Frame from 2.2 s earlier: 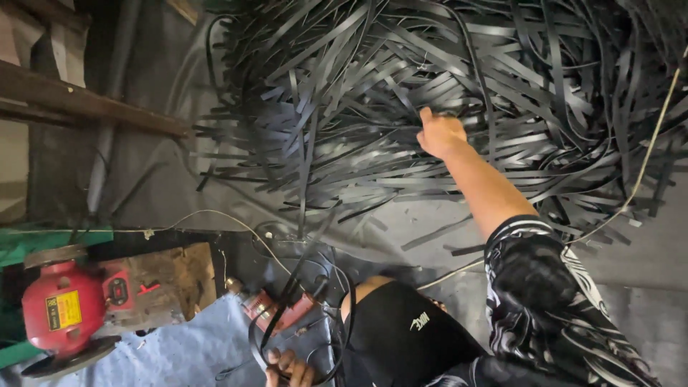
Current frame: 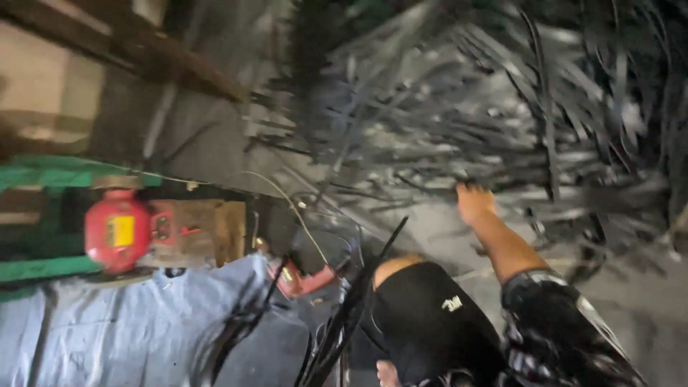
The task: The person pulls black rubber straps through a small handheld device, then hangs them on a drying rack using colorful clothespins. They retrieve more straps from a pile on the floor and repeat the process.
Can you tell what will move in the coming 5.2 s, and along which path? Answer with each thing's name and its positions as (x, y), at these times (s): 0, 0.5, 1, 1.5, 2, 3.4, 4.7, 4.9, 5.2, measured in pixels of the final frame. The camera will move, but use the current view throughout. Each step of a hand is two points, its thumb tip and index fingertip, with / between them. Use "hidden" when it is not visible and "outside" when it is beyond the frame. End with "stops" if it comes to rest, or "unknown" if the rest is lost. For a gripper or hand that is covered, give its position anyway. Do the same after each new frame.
right hand: (463, 196)/(461, 190) (388, 315)/(392, 282) outside unknown

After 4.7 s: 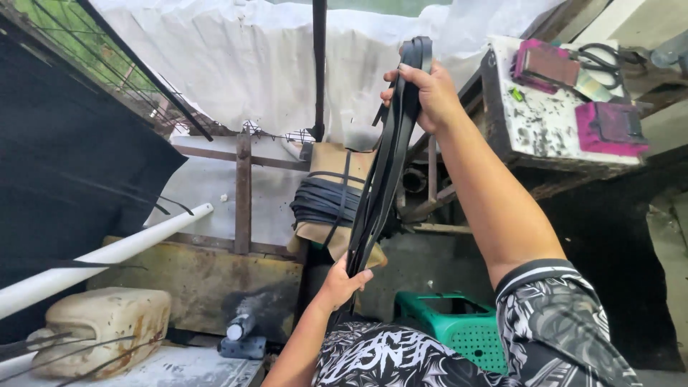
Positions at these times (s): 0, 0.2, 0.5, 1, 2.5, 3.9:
bundle of black rubber straps: (387, 167) (366, 153) (350, 189) (355, 178) (354, 184) (518, 179)
green plastic stool: (456, 328) (456, 328) (456, 328) (460, 321) (463, 340) hidden
left hand: (371, 272)/(365, 259) (352, 250)/(352, 244) (343, 261)/(341, 258) (349, 237)/(345, 239) (336, 211)/(328, 213) (404, 187)/(401, 191)
right hand: (402, 67)/(404, 62) (374, 74)/(379, 75) (365, 144)/(377, 142) (438, 303)/(443, 297) (451, 356)/(458, 354) (568, 231)/(552, 224)

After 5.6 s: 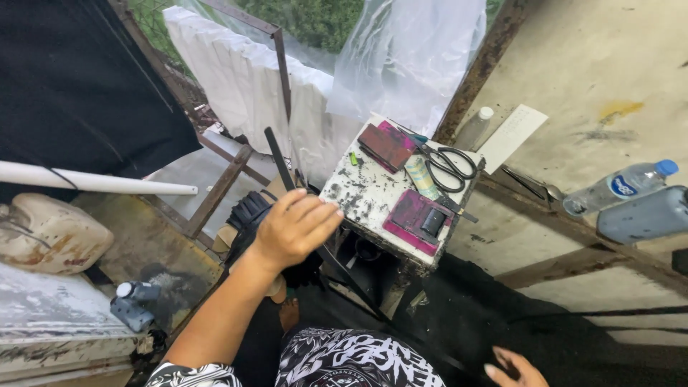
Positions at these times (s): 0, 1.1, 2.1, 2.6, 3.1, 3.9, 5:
single black rubber strap: (328, 258) (414, 270) (367, 165) (384, 155) (366, 154) (385, 184) (354, 181)
left hand: (338, 220)/(342, 214) (346, 264)/(352, 258) (323, 151)/(316, 154) (345, 147)/(342, 149) (322, 138)/(319, 137) (376, 197)/(379, 184) (420, 214)/(421, 210)
right hand: (482, 356)/(486, 339) (486, 290)/(491, 277) (460, 237)/(461, 232) (430, 217)/(438, 215) (432, 220)/(436, 213) (429, 216)/(431, 218) (465, 231)/(469, 239)

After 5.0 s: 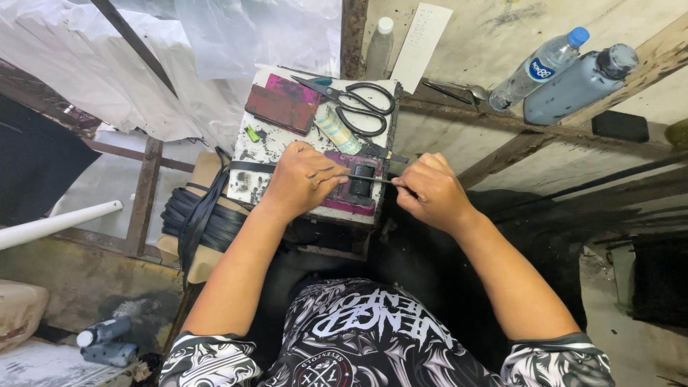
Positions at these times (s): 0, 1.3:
single black rubber strap: (258, 168) (424, 195)
right hand: (396, 182)/(402, 189) (546, 224)/(544, 227)

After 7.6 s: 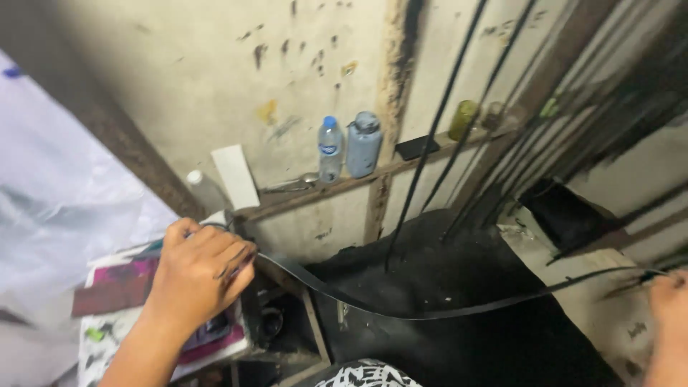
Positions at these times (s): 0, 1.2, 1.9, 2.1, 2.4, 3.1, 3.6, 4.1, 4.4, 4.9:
single black rubber strap: (430, 315) outside outside outside outside outside outside outside outside outside
left hand: (250, 252)/(250, 253) outside outside outside outside outside outside outside outside outside

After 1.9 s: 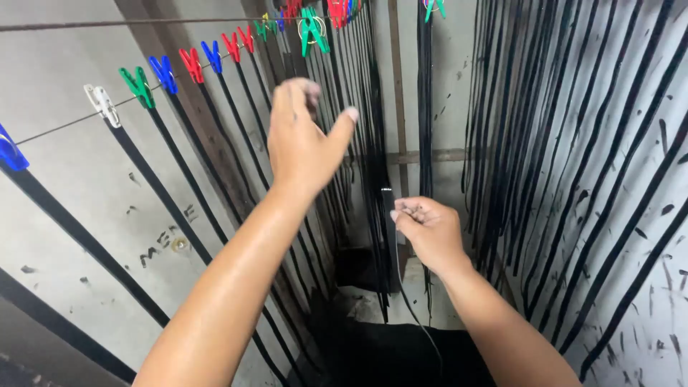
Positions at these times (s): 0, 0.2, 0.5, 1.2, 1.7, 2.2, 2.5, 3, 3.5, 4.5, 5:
single black rubber strap: (402, 285) (405, 271) (407, 237) (376, 201) (382, 189) (382, 179) (383, 173) (380, 174) (363, 175) (344, 181) (343, 178)
green clothespin: (317, 32) (317, 32) (320, 19) (313, 28) (310, 27) (316, 21) (325, 25) (327, 23) (320, 16) (316, 14) (320, 29)
left hand: (354, 118)/(322, 99) (342, 49)/(295, 41) (324, 32)/(303, 18) (321, 47)/(291, 27) (312, 54)/(294, 2) (293, 12)/(298, 2) (302, 1)/(309, 5) (297, 9)/outside (312, 3)/outside (300, 7)/outside (275, 106)/(267, 89)
right hand: (397, 215)/(395, 203) (401, 186)/(401, 174) (402, 156)/(402, 147) (369, 111)/(367, 104) (364, 97)/(363, 82) (355, 87)/(350, 74) (352, 82)/(345, 70) (344, 74)/(338, 59) (351, 109)/(342, 99) (358, 207)/(351, 189) (364, 218)/(355, 199)

